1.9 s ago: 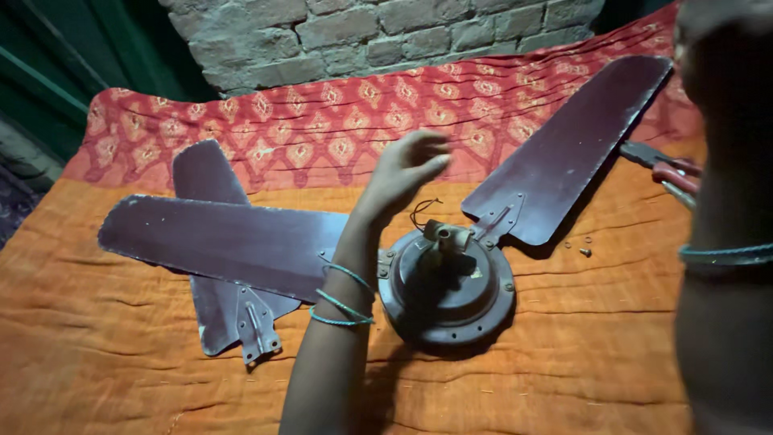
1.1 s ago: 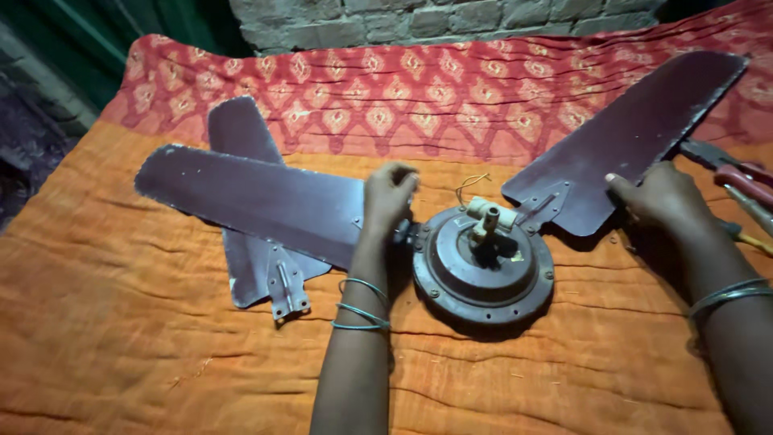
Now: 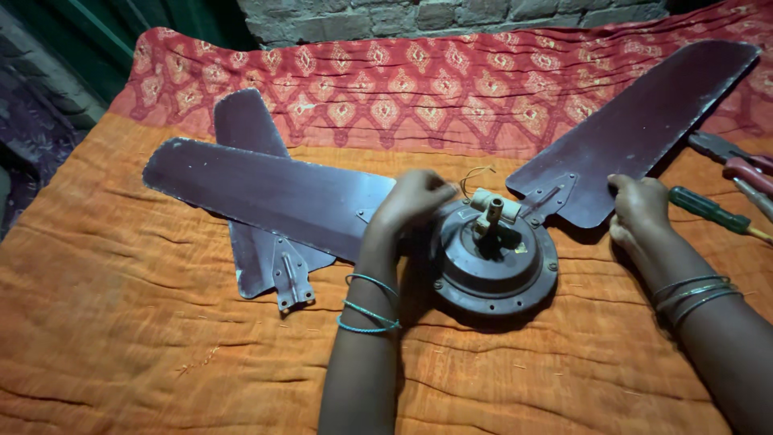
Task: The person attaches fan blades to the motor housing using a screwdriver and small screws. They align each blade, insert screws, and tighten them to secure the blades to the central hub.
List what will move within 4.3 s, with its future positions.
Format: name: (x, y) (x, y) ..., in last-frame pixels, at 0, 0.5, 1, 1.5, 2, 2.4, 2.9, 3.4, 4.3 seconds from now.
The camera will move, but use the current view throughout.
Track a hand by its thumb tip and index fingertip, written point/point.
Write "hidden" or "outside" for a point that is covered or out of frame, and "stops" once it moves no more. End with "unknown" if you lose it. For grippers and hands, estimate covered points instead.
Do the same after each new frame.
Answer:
ceiling fan motor with two attached blades: (493, 251) (493, 251) (493, 231) (483, 217) (477, 215) (469, 214) (472, 227) (471, 236) (472, 236)
left hand: (450, 190)/(439, 193) (475, 246)/(484, 207) (479, 215)/(471, 190) (419, 173)/(403, 162) (354, 156)/(328, 149) (357, 163)/(325, 164) (328, 218)/(296, 219) (325, 257)/(298, 265) (232, 198)/(254, 210)
right hand: (613, 176)/(625, 184) (602, 176)/(608, 172) (583, 148)/(588, 143) (558, 149)/(581, 134) (467, 197)/(495, 143) (460, 193)/(474, 155) (460, 209)/(458, 173) (465, 222)/(453, 179) (462, 226)/(445, 175)

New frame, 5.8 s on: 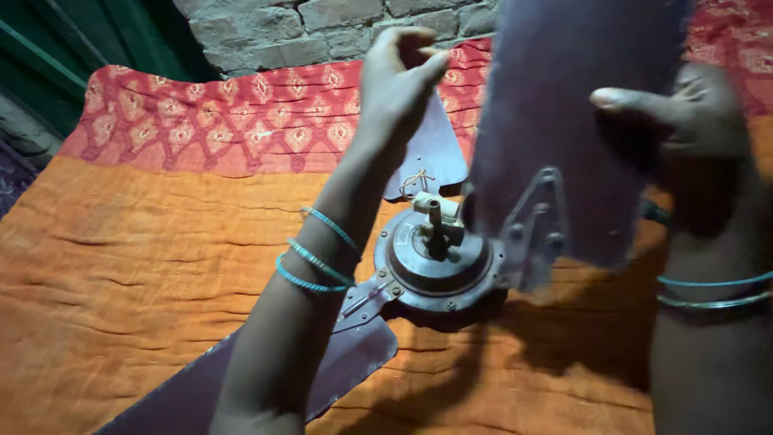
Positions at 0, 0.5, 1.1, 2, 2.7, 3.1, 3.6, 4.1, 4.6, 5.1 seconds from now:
ceiling fan motor with two attached blades: (437, 254) (437, 254) (441, 254) (410, 251) stops
loose maroon fan blade with bracket: (580, 103) (676, 102) (660, 107) (590, 104) (647, 126) (626, 143) (709, 108) (758, 79) outside outside
left hand: (441, 61)/(430, 43) (385, 168)/(370, 175) (427, 191)/(428, 195) (397, 193)/(384, 202) (357, 147)/(345, 139) (535, 252)/(532, 238) (519, 309)/(501, 296) (517, 321)/(503, 304) (564, 263)/(559, 260) (600, 231)/(595, 222)
right hand: (626, 96)/(632, 95) (689, 95)/(683, 97) (670, 113)/(676, 116) (595, 123)/(604, 130) (609, 150)/(617, 148) (598, 173)/(602, 168) (708, 103)/(709, 99) (744, 89)/(746, 84) outside outside

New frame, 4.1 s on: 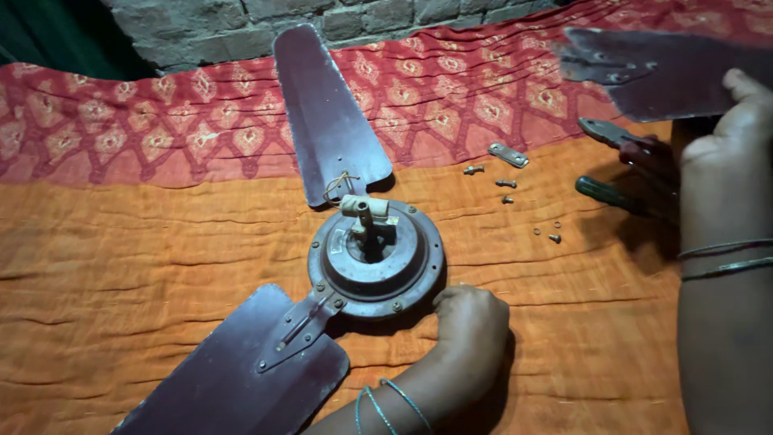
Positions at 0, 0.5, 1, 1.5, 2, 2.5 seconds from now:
loose maroon fan blade with bracket: (700, 79) (755, 53) (755, 62) (730, 58) (588, 61) (589, 91)
left hand: (478, 329)/(465, 311) (523, 266)/(518, 264) (557, 233)/(553, 223) (522, 185)/(522, 182) (446, 122)/(452, 125) (440, 132)/(452, 137)
right hand: (688, 89)/(689, 83) (724, 70)/(724, 65) (739, 91)/(740, 85) (715, 91)/(714, 85) (606, 57)/(609, 38) (635, 142)/(658, 157)

